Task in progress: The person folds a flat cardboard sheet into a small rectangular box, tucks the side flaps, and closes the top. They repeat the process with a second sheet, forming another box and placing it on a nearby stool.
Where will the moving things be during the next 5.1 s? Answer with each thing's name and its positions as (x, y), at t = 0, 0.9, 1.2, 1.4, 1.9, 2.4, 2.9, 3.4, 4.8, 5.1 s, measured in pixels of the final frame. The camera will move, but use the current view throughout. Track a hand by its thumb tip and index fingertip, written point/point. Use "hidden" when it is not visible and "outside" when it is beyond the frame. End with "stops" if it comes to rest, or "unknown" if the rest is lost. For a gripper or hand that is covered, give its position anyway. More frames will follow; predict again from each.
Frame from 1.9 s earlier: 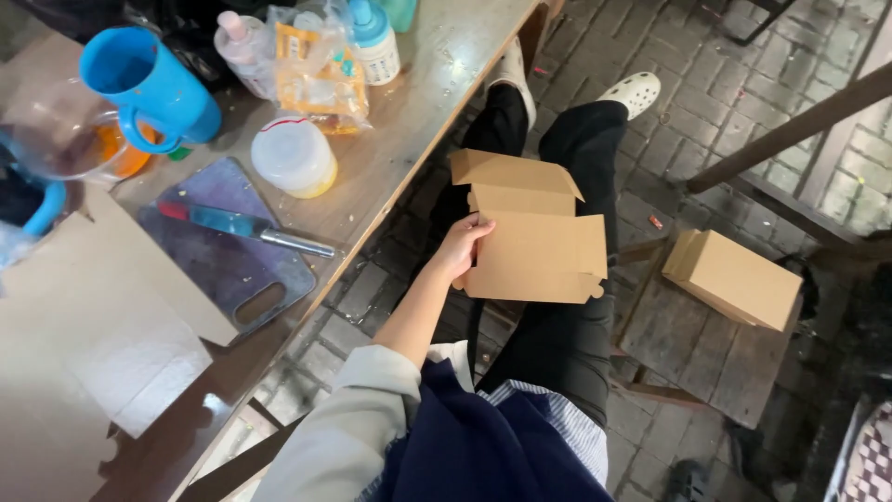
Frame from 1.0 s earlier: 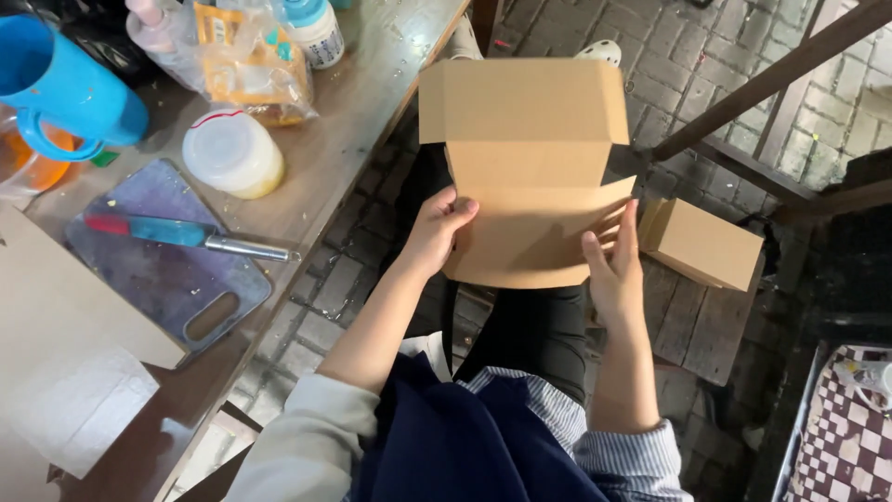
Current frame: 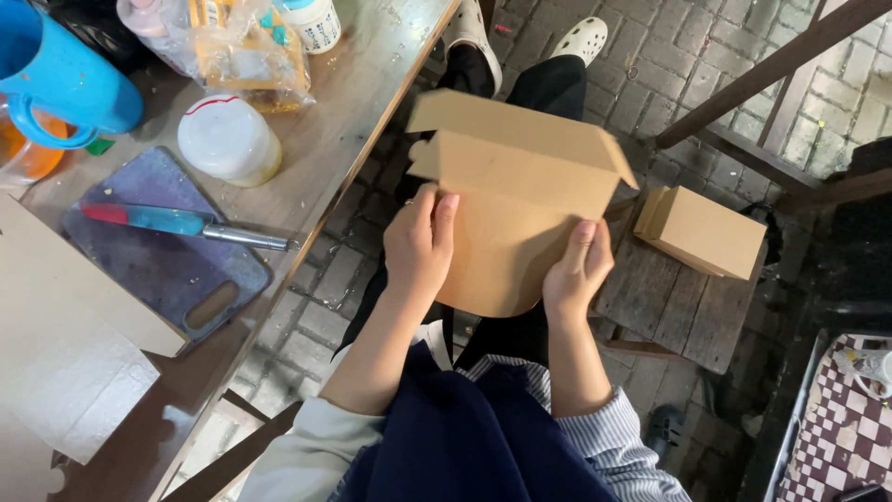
brown cardboard box blank: (513, 199) (587, 162) (565, 160) (557, 165) (524, 174) (480, 173) (515, 181) (496, 201) (489, 268) (469, 286)
left hand: (453, 199)/(443, 194) (465, 249)/(475, 255) (448, 247)/(455, 246) (450, 256)/(457, 258) (466, 253)/(463, 247) (445, 271)/(443, 258) (464, 255)/(446, 262) (418, 253)/(409, 277) (414, 230)/(410, 199) (432, 241)/(434, 230)
right hand: (593, 224)/(566, 230) (678, 213)/(656, 203) (658, 196)/(628, 201) (650, 201)/(623, 212) (626, 197)/(606, 208) (562, 245)/(590, 209) (566, 254)/(560, 269) (552, 267)/(554, 273) (646, 282)/(627, 248) (577, 258)/(602, 224)

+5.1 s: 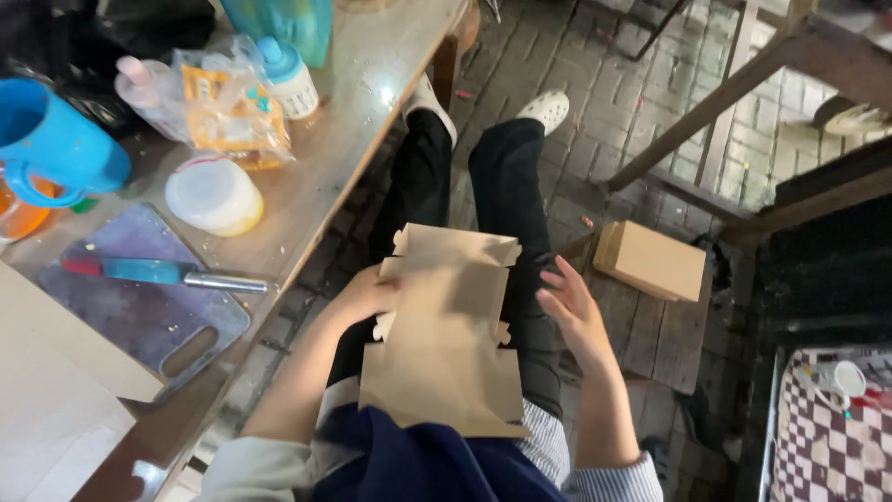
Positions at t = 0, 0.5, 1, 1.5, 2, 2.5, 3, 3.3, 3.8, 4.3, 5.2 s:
brown cardboard box blank: (443, 328) (441, 323) (438, 322) (434, 324) (433, 323) (439, 323) (448, 330) (466, 328) (453, 329) (446, 339) (446, 354)
left hand: (406, 287)/(408, 277) (388, 242)/(390, 244) (397, 238)/(392, 237) (387, 249)/(388, 252) (384, 248)/(385, 252) (390, 245)/(392, 246) (396, 244)/(388, 231) (413, 243)/(404, 236) (421, 253)/(436, 213) (427, 262)/(436, 257) (446, 298)/(447, 290)
right hand: (540, 294)/(560, 262) (496, 264)/(511, 238) (496, 263)/(500, 255) (487, 266)/(499, 260) (486, 267)/(498, 260) (544, 259)/(566, 206) (682, 217)/(720, 133) (554, 279)/(569, 226) (500, 256)/(492, 243) (507, 273)/(489, 245) (450, 269)/(475, 288)

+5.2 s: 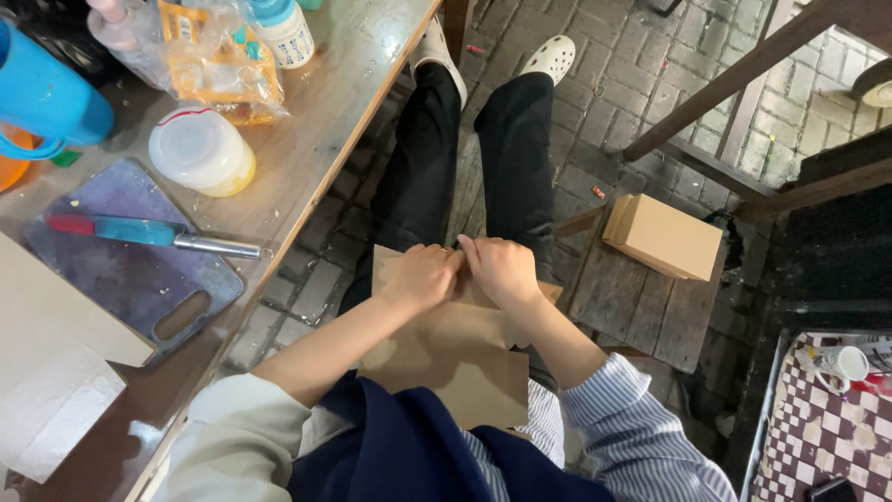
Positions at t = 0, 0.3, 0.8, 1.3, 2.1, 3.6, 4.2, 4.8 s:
brown cardboard box blank: (453, 332) (450, 337) (450, 338) (479, 291) (503, 235) (456, 167) (486, 185) (486, 200)
left hand: (455, 275)/(455, 266) (443, 275)/(446, 277) (439, 268)/(426, 274) (431, 276)/(451, 220) (396, 213)/(410, 198) (489, 174)/(472, 177) (510, 234)/(517, 211) (503, 235)/(506, 218)
right hand: (460, 244)/(485, 265) (458, 254)/(487, 276) (501, 248)/(525, 275) (517, 238)/(517, 230) (615, 232)/(681, 198) (503, 251)/(556, 189) (521, 239)/(557, 224) (521, 233)/(557, 227)

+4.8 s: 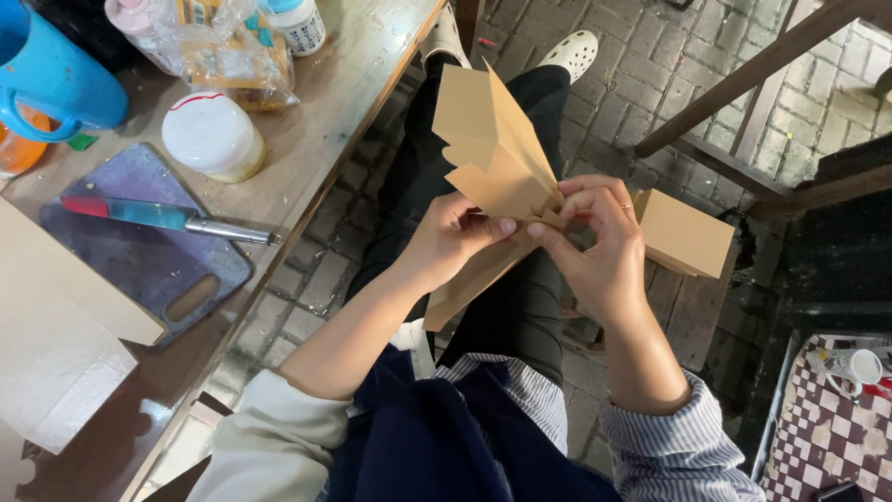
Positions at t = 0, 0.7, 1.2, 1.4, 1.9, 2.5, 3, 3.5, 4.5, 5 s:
brown cardboard box blank: (496, 188) (493, 218) (474, 256) (479, 257) (470, 256) (465, 250) (464, 260) (468, 248) (445, 230) (461, 217)
left hand: (513, 224)/(516, 208) (501, 262)/(499, 255) (487, 230)/(491, 236) (493, 228)/(492, 241) (483, 232)/(484, 239) (475, 231)/(473, 241) (476, 238)/(470, 240) (523, 294)/(516, 290) (478, 240)/(476, 229) (504, 261)/(503, 251)
right hand: (531, 222)/(568, 216) (526, 238)/(568, 168) (517, 240)/(504, 223) (521, 250)/(504, 242) (515, 255)/(499, 236) (504, 259)/(487, 247) (506, 264)/(488, 254) (587, 249)/(633, 221) (522, 326)/(519, 256) (513, 281)/(544, 282)

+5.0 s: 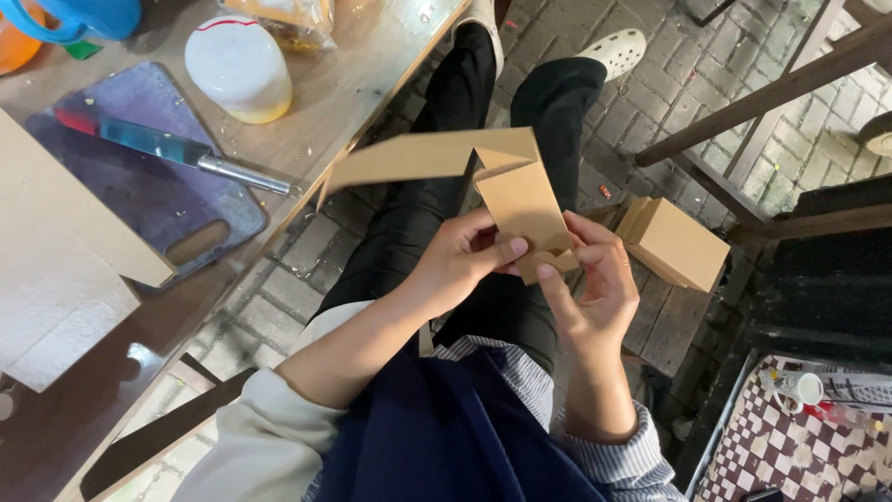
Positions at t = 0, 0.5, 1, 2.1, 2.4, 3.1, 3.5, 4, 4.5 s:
brown cardboard box blank: (495, 188) (484, 199) (480, 198) (468, 244) (470, 241) (474, 238) (473, 239) (468, 227) (458, 227)
left hand: (533, 240)/(531, 230) (513, 235)/(509, 234) (510, 244)/(496, 250) (488, 248)/(485, 246) (480, 246)/(478, 249) (477, 245)/(477, 257) (481, 248)/(475, 262) (495, 255)/(488, 270) (516, 288)/(502, 298)
right hand: (540, 262)/(569, 267) (524, 257)/(548, 253) (516, 256)/(528, 264) (501, 245)/(492, 247) (508, 250)/(495, 253) (513, 262)/(498, 263) (512, 276)/(512, 270) (520, 264)/(540, 240) (509, 307)/(545, 244)

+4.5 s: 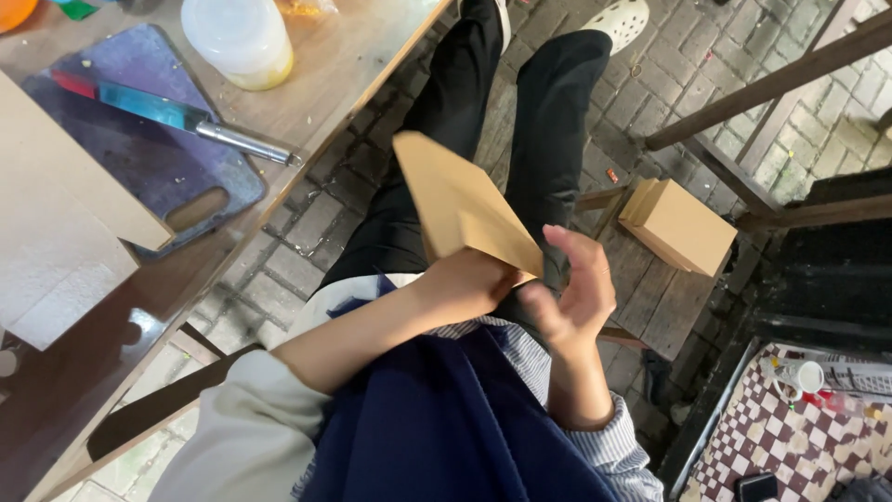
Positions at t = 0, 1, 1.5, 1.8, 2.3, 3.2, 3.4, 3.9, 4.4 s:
brown cardboard box blank: (467, 212) (460, 206) (452, 224) (454, 221) (444, 230) (446, 234) (446, 235) (445, 229) (448, 217)
left hand: (524, 275)/(510, 285) (518, 229)/(516, 228) (521, 234)/(517, 240) (527, 231)/(516, 236) (509, 233)/(509, 227) (503, 236)/(510, 223) (497, 240)/(509, 228) (499, 235)/(503, 221) (525, 247)/(512, 240)
right hand: (518, 293)/(557, 230) (550, 232)/(578, 213) (542, 233)/(570, 222) (533, 236)/(562, 217) (527, 235)/(532, 231) (511, 243)/(522, 239) (510, 244)/(520, 240) (504, 245)/(517, 243) (509, 246)/(543, 217)

